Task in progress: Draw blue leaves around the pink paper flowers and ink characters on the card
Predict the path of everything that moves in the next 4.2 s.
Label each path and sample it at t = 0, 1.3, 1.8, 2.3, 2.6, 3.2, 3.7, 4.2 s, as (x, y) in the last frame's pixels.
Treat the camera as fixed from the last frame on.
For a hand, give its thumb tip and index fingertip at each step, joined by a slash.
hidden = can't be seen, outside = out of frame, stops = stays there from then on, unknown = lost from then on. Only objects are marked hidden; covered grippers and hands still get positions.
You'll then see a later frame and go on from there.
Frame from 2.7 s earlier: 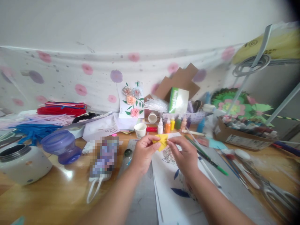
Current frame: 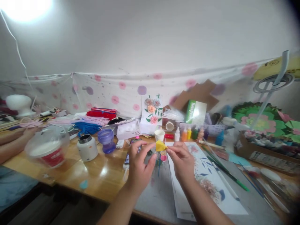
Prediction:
yellow folded paper: (160, 146) (157, 148) (157, 151) (155, 152) (153, 152) (112, 146) (101, 153) (90, 159)
left hand: (152, 154)/(154, 144) (148, 156)/(148, 155) (154, 150)/(154, 152) (154, 149)/(151, 146) (150, 148)/(145, 142) (172, 165)/(171, 170) (175, 172)/(173, 174) (172, 171)/(173, 174)
right hand: (167, 150)/(168, 148) (162, 149)/(162, 148) (159, 151)/(159, 151) (157, 152)/(158, 158) (156, 153)/(157, 159) (119, 150)/(119, 155) (109, 157)/(109, 163) (96, 164)/(98, 169)

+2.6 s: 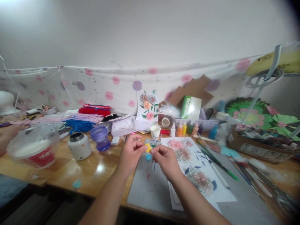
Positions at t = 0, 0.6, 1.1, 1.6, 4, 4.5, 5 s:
yellow folded paper: (148, 148) (103, 144) (91, 152) (78, 158) hidden hidden hidden
white marker with blue ends: (218, 174) (218, 174) (218, 174) (218, 174) (246, 182) (265, 193) (296, 209)
left hand: (145, 144)/(140, 138) (167, 160)/(167, 165) (170, 167)/(169, 169) (167, 167)/(168, 169) unknown
right hand: (151, 149)/(152, 155) (111, 147)/(112, 153) (100, 155)/(101, 162) (86, 163)/(88, 169) (240, 187)/(228, 169) (219, 196)/(213, 212) (262, 186)/(255, 184)

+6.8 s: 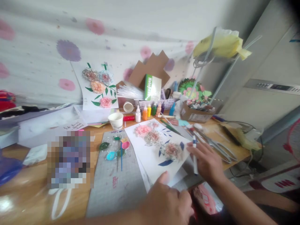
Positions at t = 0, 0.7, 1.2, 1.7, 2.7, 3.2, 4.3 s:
white card with paper flowers and blue leaves: (158, 145) (189, 157) (189, 156) (189, 155) (152, 151) stops
white marker with blue ends: (195, 155) (220, 130) (219, 128) (218, 126) (195, 135) (182, 158) (181, 157)
left hand: (193, 205)/(182, 204) (191, 192)/(192, 187) (178, 186)/(175, 172) (186, 194)/(183, 196) (175, 178)/(178, 176) (177, 181)/(176, 175) (177, 181)/(178, 177)
right hand: (191, 152)/(187, 151) (207, 131)/(209, 130) unknown

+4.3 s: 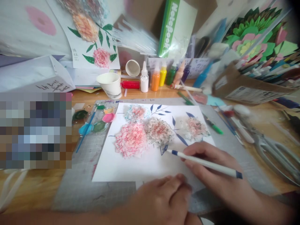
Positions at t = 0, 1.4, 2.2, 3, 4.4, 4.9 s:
white marker with blue ends: (205, 163) (204, 163) (202, 157) (197, 157) stops
left hand: (189, 204)/(191, 189) (188, 207)/(191, 190) (193, 209)/(192, 190) (198, 212)/(193, 192) (198, 212)/(193, 192) (194, 211)/(190, 204)

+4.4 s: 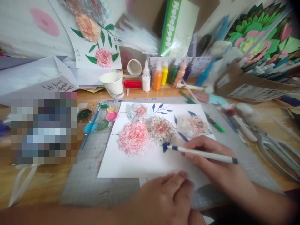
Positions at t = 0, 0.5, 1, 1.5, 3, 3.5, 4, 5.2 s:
white marker with blue ends: (202, 154) (201, 155) (204, 153) (204, 160) (202, 163) (206, 157) (206, 155) (199, 155)
left hand: (201, 207)/(195, 188) (197, 206)/(192, 199) (200, 206)/(194, 195) (194, 206)/(195, 191) (200, 210)/(197, 187) (199, 207)/(197, 190) (198, 205)/(196, 188) (198, 205)/(195, 188)
right hand: (187, 151)/(186, 153) (187, 150)/(185, 152) (189, 152)/(187, 152) (189, 155)/(187, 157) (188, 160)/(186, 162) (191, 154)/(189, 155) (191, 151)/(190, 152) (186, 152)/(184, 154)

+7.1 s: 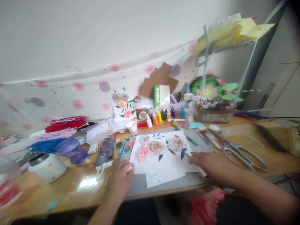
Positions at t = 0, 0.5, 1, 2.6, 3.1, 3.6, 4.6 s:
white card with paper flowers and blue leaves: (161, 151) (160, 152) (164, 151) hidden (168, 170) (141, 178) (157, 170)
white marker with blue ends: (197, 164) (198, 169) (204, 161) hidden hidden (215, 181) (189, 140)
small white marker cap: (131, 169) (135, 171) (142, 179) hidden (141, 183) (116, 165) (150, 135)
left hand: (131, 166)/(134, 168) (133, 171)/(137, 168) (139, 182)/(143, 175) unknown
right hand: (201, 171)/(189, 165) (200, 168)/(189, 167) (206, 160)/(196, 164) unknown

